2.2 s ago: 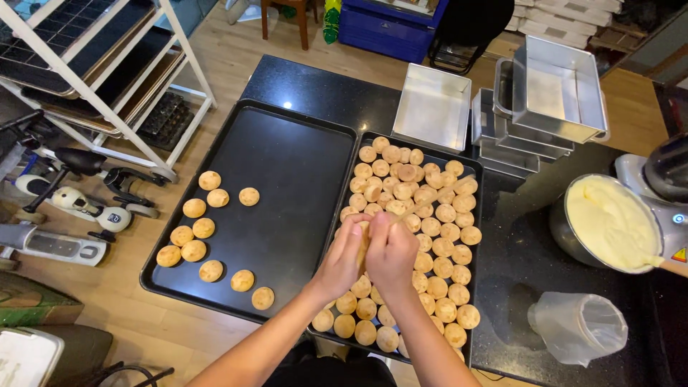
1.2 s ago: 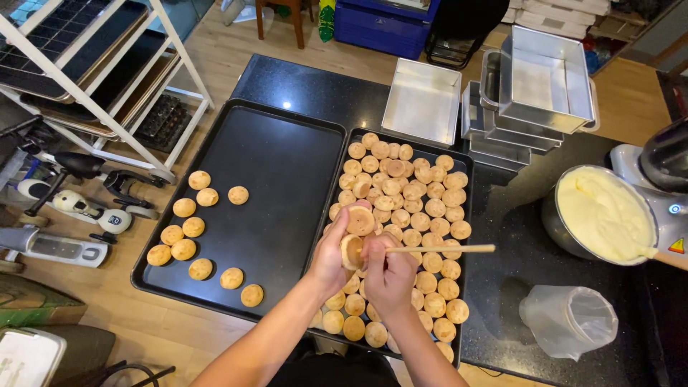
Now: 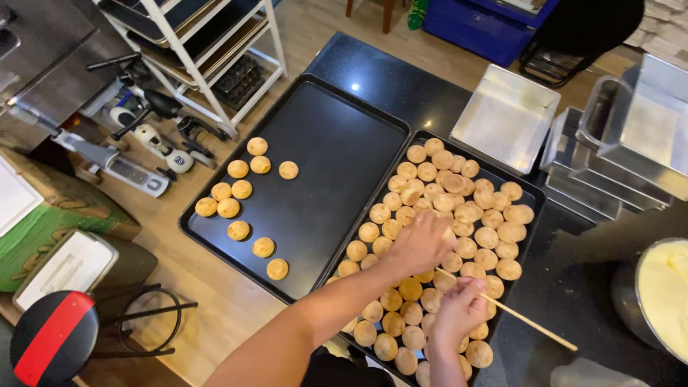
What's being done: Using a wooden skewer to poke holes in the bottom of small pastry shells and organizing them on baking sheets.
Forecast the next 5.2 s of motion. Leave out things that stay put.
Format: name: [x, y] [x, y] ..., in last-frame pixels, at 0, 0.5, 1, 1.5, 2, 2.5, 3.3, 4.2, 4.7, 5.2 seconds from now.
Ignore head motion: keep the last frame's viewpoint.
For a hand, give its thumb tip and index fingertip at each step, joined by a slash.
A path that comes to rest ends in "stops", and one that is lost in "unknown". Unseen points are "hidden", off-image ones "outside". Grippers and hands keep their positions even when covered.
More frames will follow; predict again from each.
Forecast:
wooden skewer: [505, 309] [494, 294] [483, 264] [479, 270] [488, 275] [479, 295] [508, 292] [423, 254] [461, 245] [480, 254]
round golden pastry shell: [260, 164] [289, 179] [331, 199] [396, 231] [424, 235] [430, 234] [431, 238] hidden hidden hidden
round golden pastry shell: [288, 170] [288, 170] [341, 204] [383, 260] [402, 259] [406, 258] hidden hidden hidden hidden
round golden pastry shell: [263, 247] [263, 247] [263, 247] [263, 247] [263, 247] [263, 247] [263, 247] [286, 237] [347, 214] [392, 236]
round golden pastry shell: [277, 269] [277, 269] [277, 269] [277, 269] [277, 269] [277, 269] [277, 269] [316, 249] [341, 236] [376, 266]
left hand: [450, 246]/[447, 221] [304, 179]/[283, 149] [337, 177]/[346, 176] [378, 207]/[410, 218] [398, 209]/[424, 219] [404, 210]/[430, 217] [423, 226]/[432, 226] [306, 244]/[284, 221] [332, 208]/[350, 198] [373, 223]/[408, 224]
right hand: [480, 280]/[458, 283] [468, 273]/[449, 279] [434, 241]/[419, 250] [420, 235]/[404, 242] [449, 239]/[429, 243] [428, 261]/[417, 266] [452, 271]/[442, 273] [386, 244]/[376, 257] [406, 228]/[392, 240] [417, 231]/[406, 244]

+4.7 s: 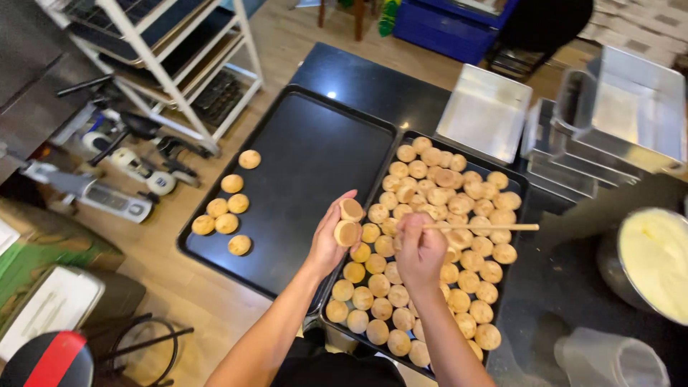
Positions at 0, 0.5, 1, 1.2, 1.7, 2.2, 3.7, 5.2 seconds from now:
wooden skewer: [468, 227] [489, 232] [496, 241] [480, 231] [472, 254] [481, 246] [472, 240] [489, 292]
round golden pastry shell: [350, 211] [405, 225] [409, 229] [414, 235] [401, 223] [411, 225] hidden hidden
round golden pastry shell: [347, 233] [403, 260] [410, 264] [420, 274] [405, 254] [414, 257] hidden hidden
round golden pastry shell: [227, 223] [227, 223] [227, 223] [227, 223] [227, 223] [227, 223] [226, 212] [388, 225]
round golden pastry shell: [240, 245] [240, 245] [240, 245] [240, 245] [240, 245] [240, 245] hidden [386, 258]
left hand: [336, 206]/[352, 196] [384, 214]/[416, 212] [394, 216]/[422, 220] [404, 229]/[425, 225] [383, 214]/[410, 214] [395, 216]/[417, 220] [258, 222]/[225, 206] [369, 211]/[396, 215]
right hand: [414, 216]/[401, 229] [427, 217]/[417, 230] [439, 223]/[425, 235] [431, 225]/[423, 242] [421, 239]/[413, 255] [442, 240]/[423, 255] [434, 228]/[420, 240] [433, 245]/[417, 252]

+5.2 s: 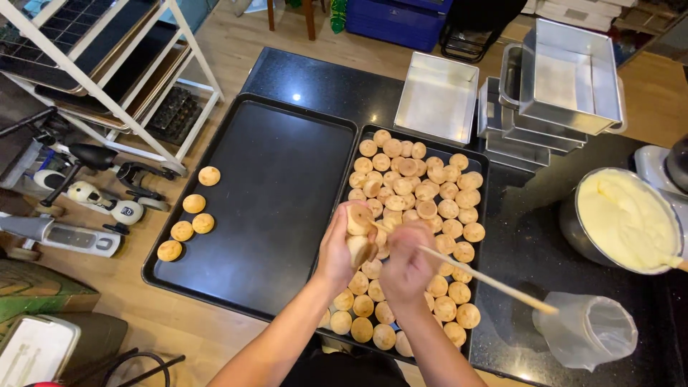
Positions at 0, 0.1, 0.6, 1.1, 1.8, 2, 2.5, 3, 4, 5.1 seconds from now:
wooden skewer: [462, 267] [500, 280] [433, 276] [446, 273] [452, 232] [424, 227] [396, 213] [379, 194] [429, 209] hidden
round golden pastry shell: [359, 217] [356, 213] [371, 215] [383, 205] hidden hidden hidden hidden hidden hidden
round golden pastry shell: [360, 249] [357, 244] [364, 245] [376, 234] hidden hidden hidden hidden hidden hidden
round golden pastry shell: [195, 203] [195, 203] [195, 203] [195, 203] [195, 203] [211, 204] [258, 206] [319, 208] [353, 225] [365, 212]
round golden pastry shell: [203, 223] [203, 223] [203, 223] [203, 223] [203, 223] [219, 225] [265, 231] [324, 240] [354, 259] hidden
left hand: [340, 206]/[367, 207] [336, 202]/[364, 201] [341, 200]/[368, 197] [351, 197]/[373, 195] [256, 202]/[220, 187] [226, 204]/[196, 185] [250, 189]/[256, 189] [302, 196]/[329, 192] [337, 207]/[363, 211] [354, 204]/[369, 201]
right hand: [403, 230]/[390, 239] [426, 248]/[408, 255] [376, 243]/[371, 249] [409, 241]/[394, 250] [412, 220]/[400, 233] [382, 220]/[374, 233] [350, 207]/[343, 218] [335, 192]/[333, 206] [380, 208]/[369, 226] [372, 227]/[370, 239]

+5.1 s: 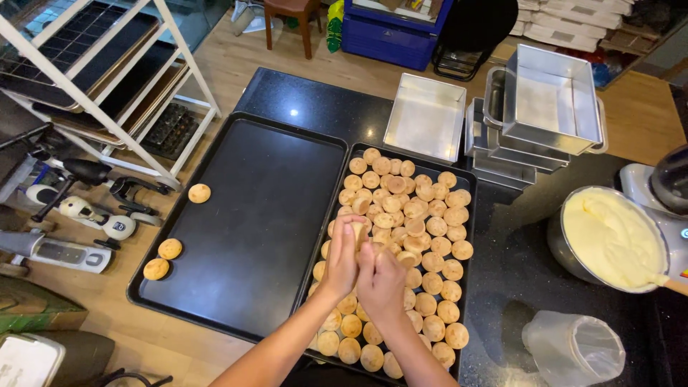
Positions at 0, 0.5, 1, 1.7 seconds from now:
wooden skewer: hidden [464, 272] [479, 245] [396, 226]
left hand: [347, 224]/[363, 221] [387, 217]/[395, 219] [263, 186]/[239, 169] [230, 222]/[217, 215]
right hand: [366, 247]/[364, 259] [421, 255]/[411, 264] [429, 233]/[417, 248] [354, 229]/[347, 244]

